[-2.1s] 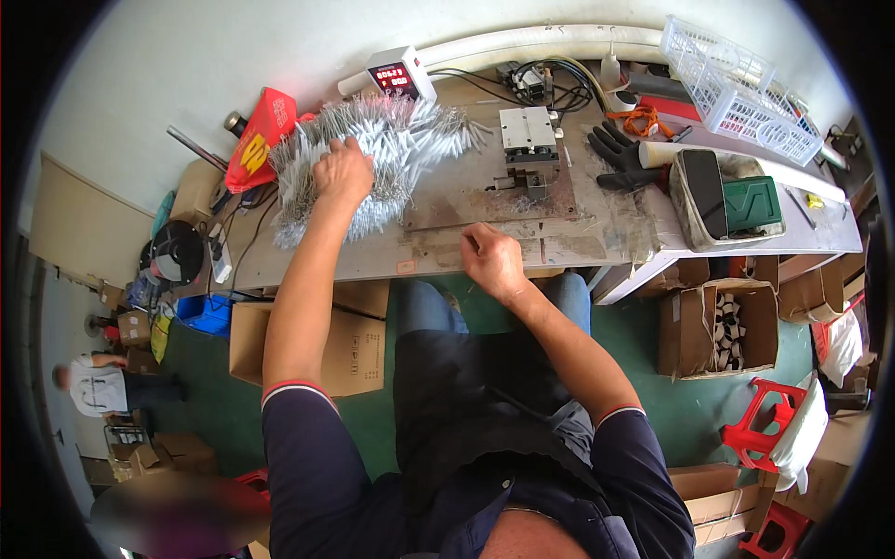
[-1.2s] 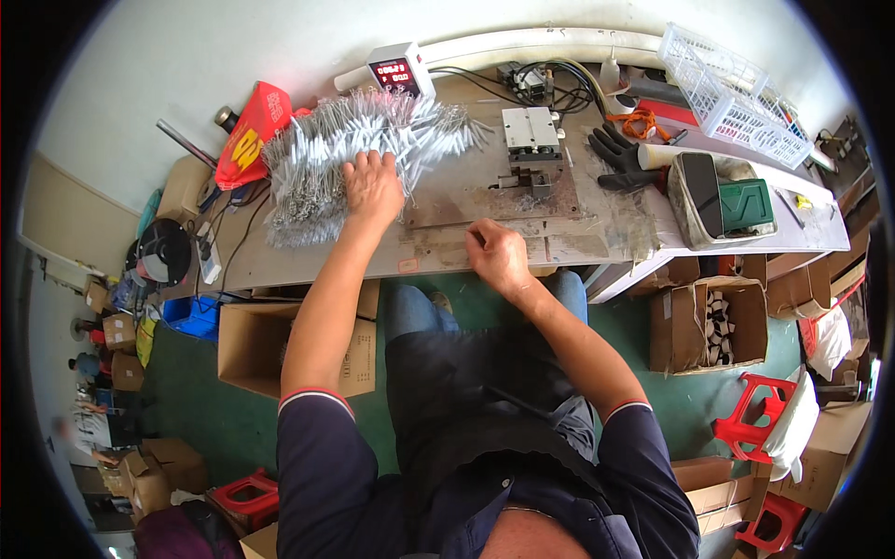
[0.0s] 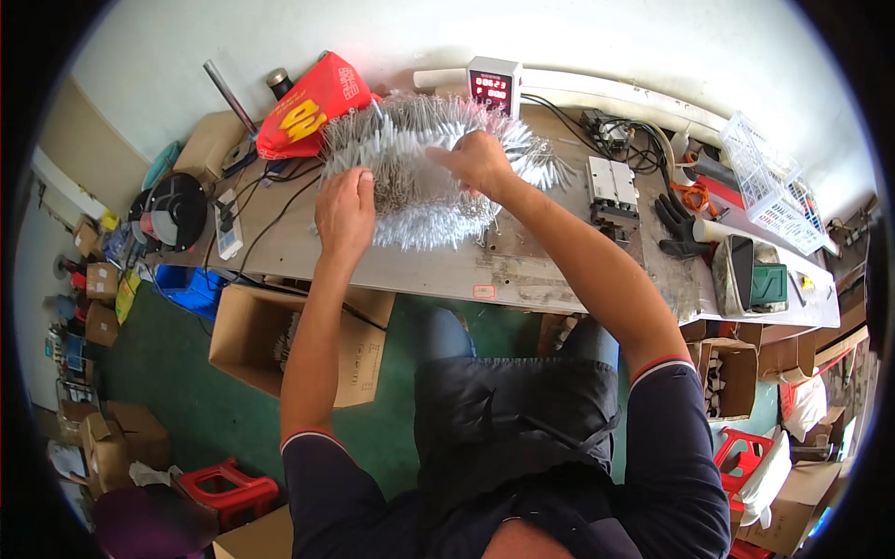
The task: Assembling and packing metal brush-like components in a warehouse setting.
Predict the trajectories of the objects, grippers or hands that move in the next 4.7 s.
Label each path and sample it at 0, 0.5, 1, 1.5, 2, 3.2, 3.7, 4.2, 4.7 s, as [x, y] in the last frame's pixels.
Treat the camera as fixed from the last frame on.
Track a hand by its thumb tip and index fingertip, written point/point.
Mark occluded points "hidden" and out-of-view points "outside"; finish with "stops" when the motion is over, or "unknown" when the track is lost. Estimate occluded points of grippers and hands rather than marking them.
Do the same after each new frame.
large bundle of white wire brushes: hidden [412, 150] [402, 150] [415, 139] [432, 138] [458, 121] [483, 112] [515, 118] [527, 171]
left hand: [367, 175]/[365, 173] [383, 158]/[369, 172] [382, 145]/[385, 158] [389, 109]/[402, 138] [382, 132]/[385, 135] [426, 181]/[421, 177] [410, 176]/[407, 175] [418, 176]/[407, 172] [506, 167]/[497, 186]
right hand: [430, 154]/[459, 177] [407, 159]/[420, 168] [394, 157]/[413, 164] [388, 162]/[418, 166] [414, 148]/[424, 153] [443, 138]/[443, 141] [465, 127]/[466, 127] [494, 131]/[491, 126] [501, 194]/[504, 177]

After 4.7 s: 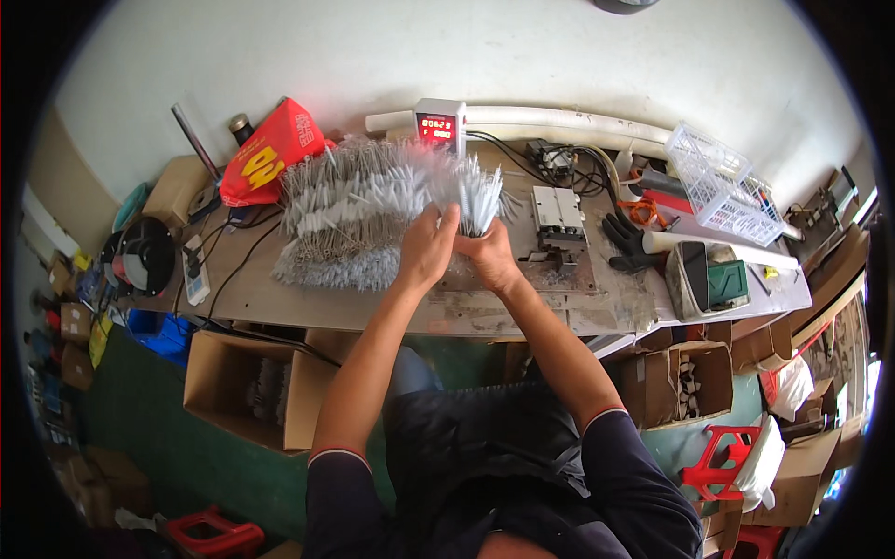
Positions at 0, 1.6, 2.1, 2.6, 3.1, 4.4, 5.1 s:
large bundle of white wire brushes: [473, 207] [503, 236] [509, 237] [522, 242] [506, 248] [503, 255] [581, 294]
handful of white wire brushes: hidden [457, 232] [464, 234] [411, 201] [331, 190] hidden hidden
left hand: [451, 205]/[446, 223] [484, 245]/[466, 221] [492, 244]/[471, 218] [431, 212]/[418, 197] [349, 203]/[319, 195] [521, 249]/[524, 229] [538, 290]/[532, 282]
right hand: [449, 231]/[451, 215] [491, 253]/[490, 235] [494, 252]/[496, 235] [504, 252]/[502, 250] [488, 261]/[488, 259] [479, 263]/[485, 254] [561, 304]/[562, 298]

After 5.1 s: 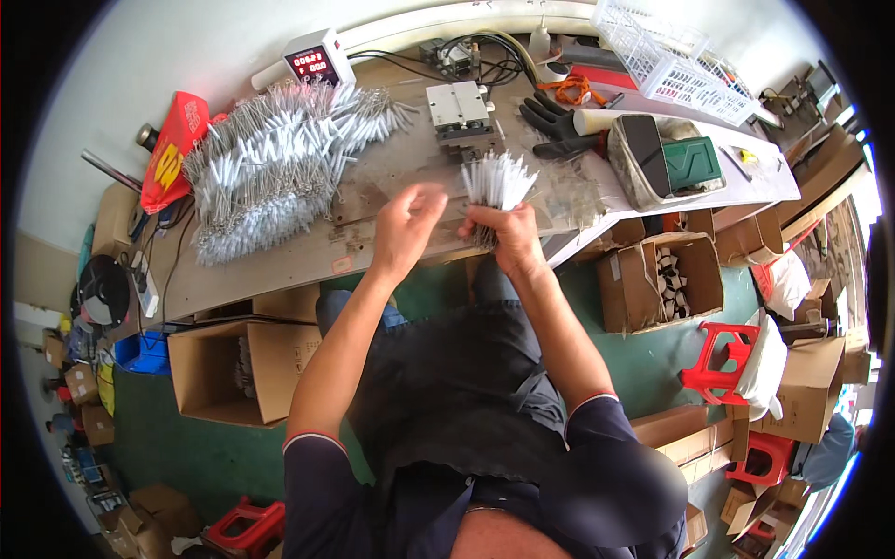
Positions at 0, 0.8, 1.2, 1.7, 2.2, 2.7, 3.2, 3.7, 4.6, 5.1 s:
large bundle of white wire brushes: [495, 193] [532, 205] [518, 188] [508, 174] [508, 170] [505, 172] [504, 173] [512, 175] [510, 181] [495, 171]
small bunch of white wire brushes: hidden [477, 173] [475, 183] [472, 168] [471, 166] [469, 167] [468, 167] [459, 156] [442, 135] [397, 106]
left hand: [439, 199]/[434, 191] [483, 183]/[486, 190] [409, 150]/[418, 158] [400, 125]/[398, 127] [399, 123]/[398, 125] [397, 124]/[396, 125] [392, 126]/[387, 126] [432, 161]/[416, 159] [411, 152]/[410, 151] [393, 136]/[401, 128]
right hand: [472, 209]/[473, 202] [502, 221]/[504, 208] [494, 215]/[498, 214] [482, 194]/[487, 192] [482, 191]/[489, 187] [481, 193]/[486, 193] [479, 192]/[486, 193] [485, 188]/[489, 188] [481, 195]/[485, 196] [469, 193]/[475, 198]

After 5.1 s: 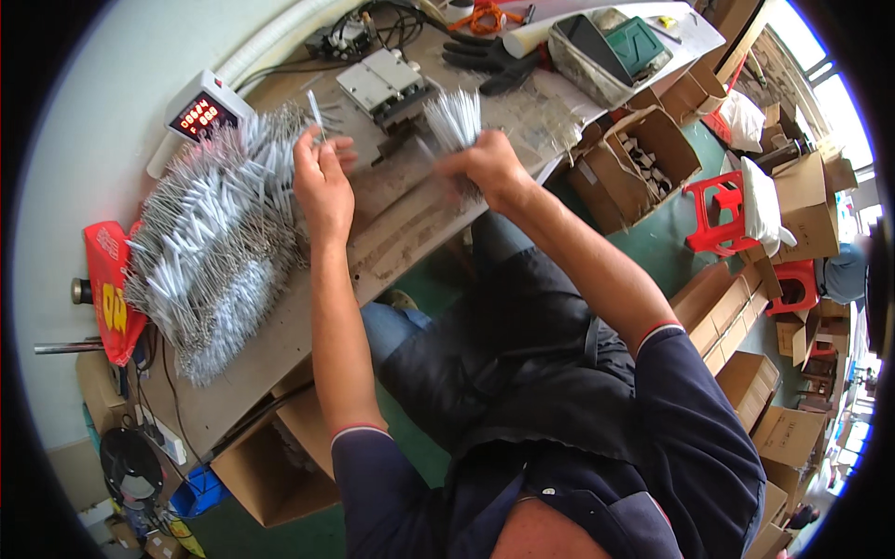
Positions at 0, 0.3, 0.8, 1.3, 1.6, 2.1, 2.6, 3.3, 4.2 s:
large bundle of white wire brushes: [456, 130] [456, 118] [458, 116] [455, 116] [461, 118] [479, 123] [478, 128] [454, 138] [453, 115]
small bunch of white wire brushes: [316, 112] [311, 115] [312, 115] [327, 119] [358, 116] [389, 124] [342, 109] [323, 112] [321, 112]
left hand: [327, 146]/[331, 133] [323, 145]/[325, 134] [322, 146]/[323, 137] [332, 148]/[332, 137] [350, 151]/[353, 140] [368, 156]/[369, 144] [345, 146]/[348, 130] [326, 147]/[328, 138] [323, 146]/[320, 140]
right hand: [439, 166]/[448, 168] [434, 154]/[442, 153] [434, 151]/[443, 149] [433, 148]/[442, 146] [439, 144]/[445, 144] [451, 142]/[459, 139] [456, 153]/[459, 152] [445, 174]/[448, 166] [435, 144]/[443, 139]

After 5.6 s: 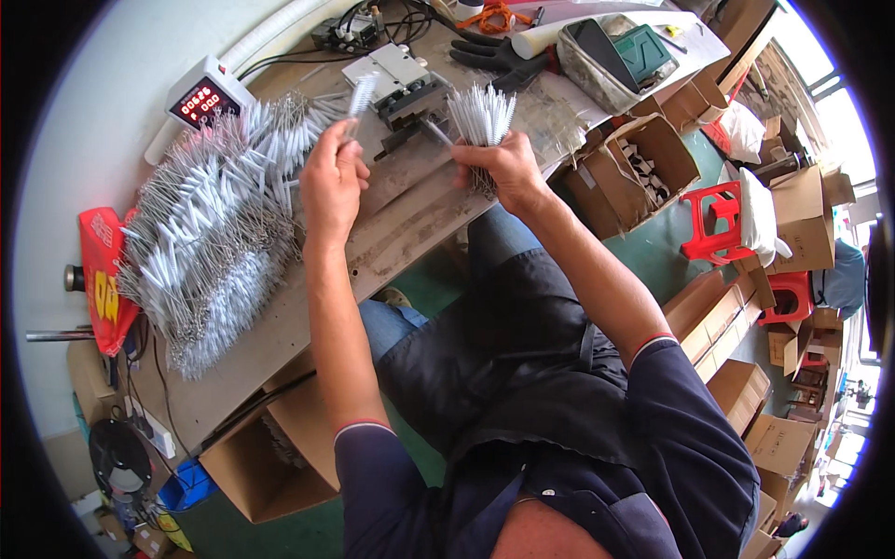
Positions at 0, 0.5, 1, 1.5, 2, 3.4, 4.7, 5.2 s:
large bundle of white wire brushes: [481, 124] [455, 116] [453, 111] [455, 110] [476, 115] [482, 117] [510, 174] [584, 189]
small bunch of white wire brushes: [359, 99] [318, 102] [329, 104] [356, 105] [396, 112] [345, 101] [421, 180] [305, 297]
left hand: [359, 145]/[358, 125] [324, 140]/[321, 131] [330, 139]/[325, 132] [349, 141]/[347, 133] [369, 144]/[369, 133] [362, 126]/[367, 118] [450, 197]/[455, 201] [329, 300]/[341, 289]
right hand: [455, 150]/[458, 146] [438, 146]/[447, 145] [436, 143]/[446, 143] [436, 135]/[444, 137] [449, 133]/[452, 132] [457, 137]/[459, 134] [479, 207]/[469, 189] [550, 214]/[553, 209]

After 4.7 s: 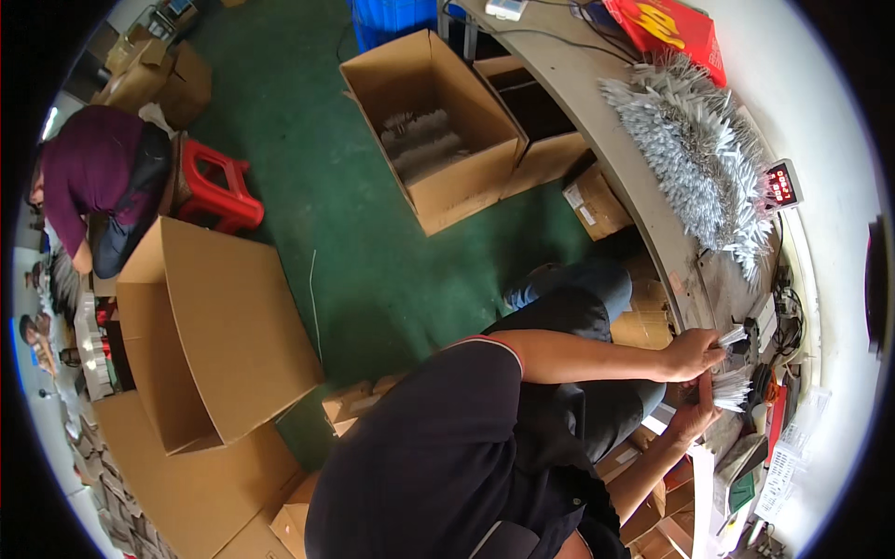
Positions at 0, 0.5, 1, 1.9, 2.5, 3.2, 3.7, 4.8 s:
large bundle of white wire brushes: [726, 391] [715, 437] [725, 382] [740, 357] [741, 357] [741, 353] [740, 369] [740, 372]
small bunch of white wire brushes: [730, 337] [687, 248] [746, 273] [766, 261] [764, 259] [760, 263] [746, 304] [729, 329]
left hand: [722, 355]/[710, 356] [685, 268]/[683, 274] [742, 282]/[741, 281] [758, 268]/[757, 264] [756, 267]/[753, 262] [753, 272]/[749, 264] [738, 300]/[735, 291] [720, 332]/[718, 329]
right hand: [708, 373]/[714, 365] [704, 418]/[703, 420] [711, 371]/[712, 374] [724, 346]/[724, 351] [724, 344]/[724, 348] [729, 341]/[726, 347] [734, 354]/[732, 355] [735, 355]/[734, 357]

